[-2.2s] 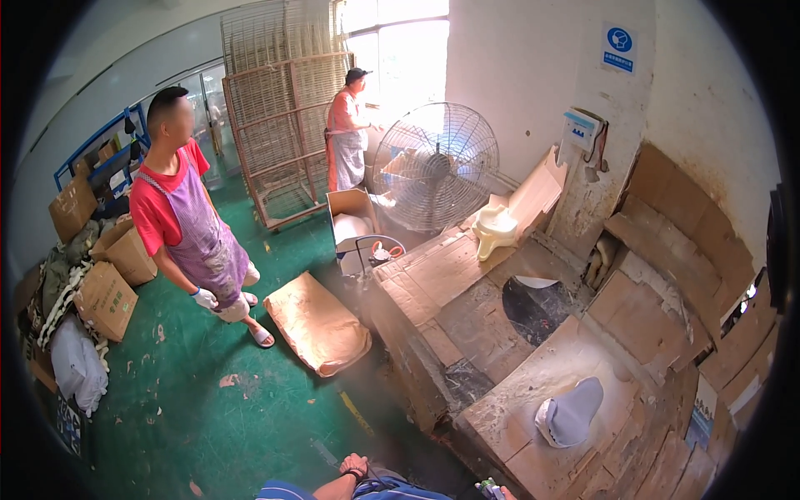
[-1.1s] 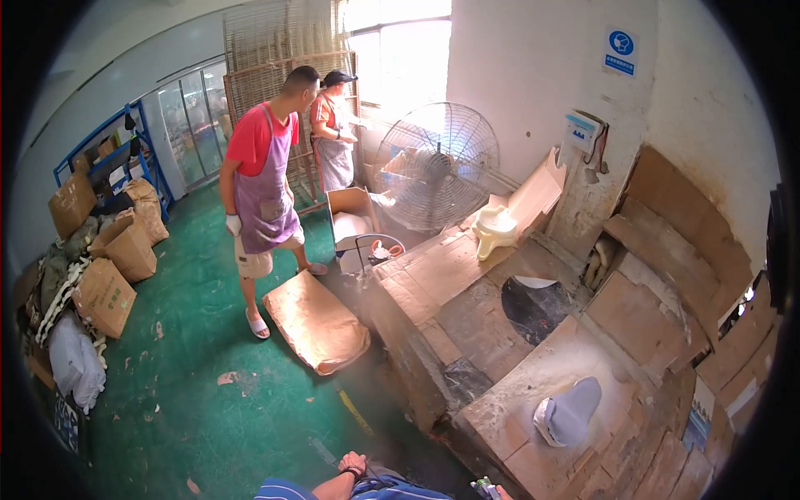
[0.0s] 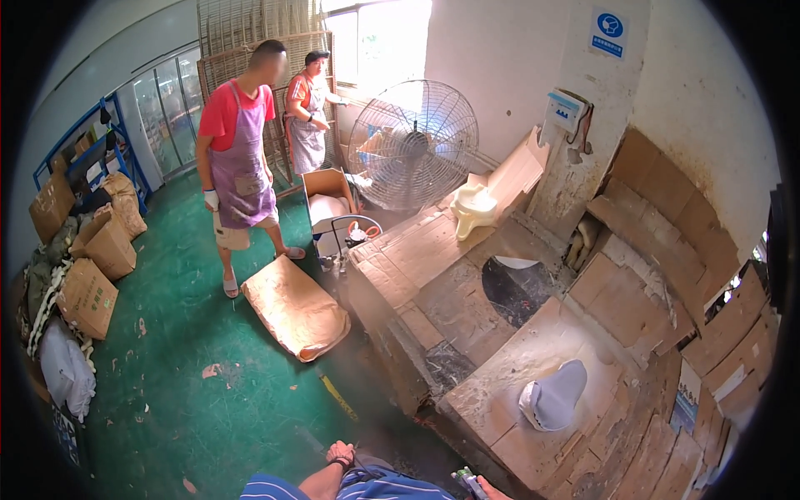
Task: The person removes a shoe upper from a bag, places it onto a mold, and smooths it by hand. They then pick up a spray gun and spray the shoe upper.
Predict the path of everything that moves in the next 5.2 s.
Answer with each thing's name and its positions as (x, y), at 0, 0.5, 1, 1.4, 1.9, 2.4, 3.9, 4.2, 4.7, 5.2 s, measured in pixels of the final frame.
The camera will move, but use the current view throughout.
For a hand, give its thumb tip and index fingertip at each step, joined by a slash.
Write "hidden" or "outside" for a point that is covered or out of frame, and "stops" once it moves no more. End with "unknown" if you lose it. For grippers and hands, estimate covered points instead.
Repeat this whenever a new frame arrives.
metal spray gun: (469, 482) (468, 485) (468, 485) (470, 484) (471, 485) (470, 485) (454, 479) (457, 479) (451, 478) (448, 478)
right hand: outside/(479, 484) outside/(477, 486) outside/(477, 486) outside/(478, 486) outside/(479, 485) outside/(477, 485) outside/(466, 483) outside/(470, 485) outside/(463, 482) outside/(460, 482)

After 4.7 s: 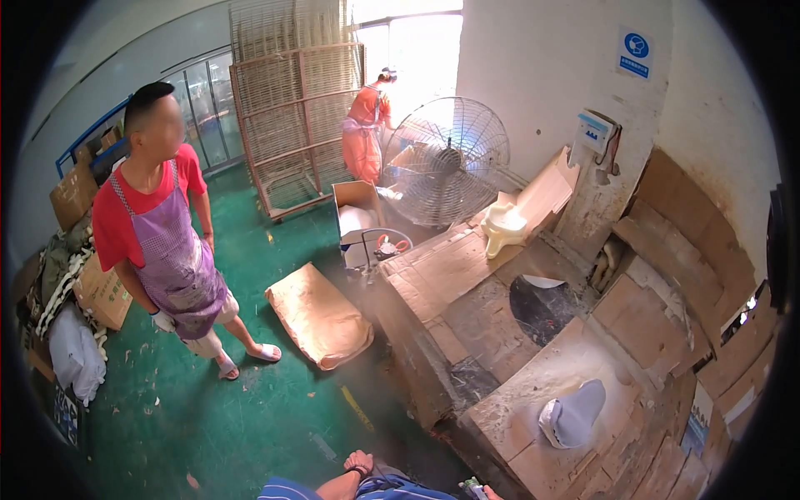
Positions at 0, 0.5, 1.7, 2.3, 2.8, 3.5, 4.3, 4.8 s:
metal spray gun: (474, 489) (471, 489) outside outside outside outside outside outside
left hand: (370, 455)/(363, 457) (369, 455)/(362, 458) (347, 457)/(336, 458) (465, 436)/(462, 431) (397, 458)/(387, 459) (361, 410)/(358, 399) (378, 432)/(370, 421) (353, 455)/(353, 456)
right hand: outside/(484, 493) outside/(481, 493) outside outside outside outside outside outside

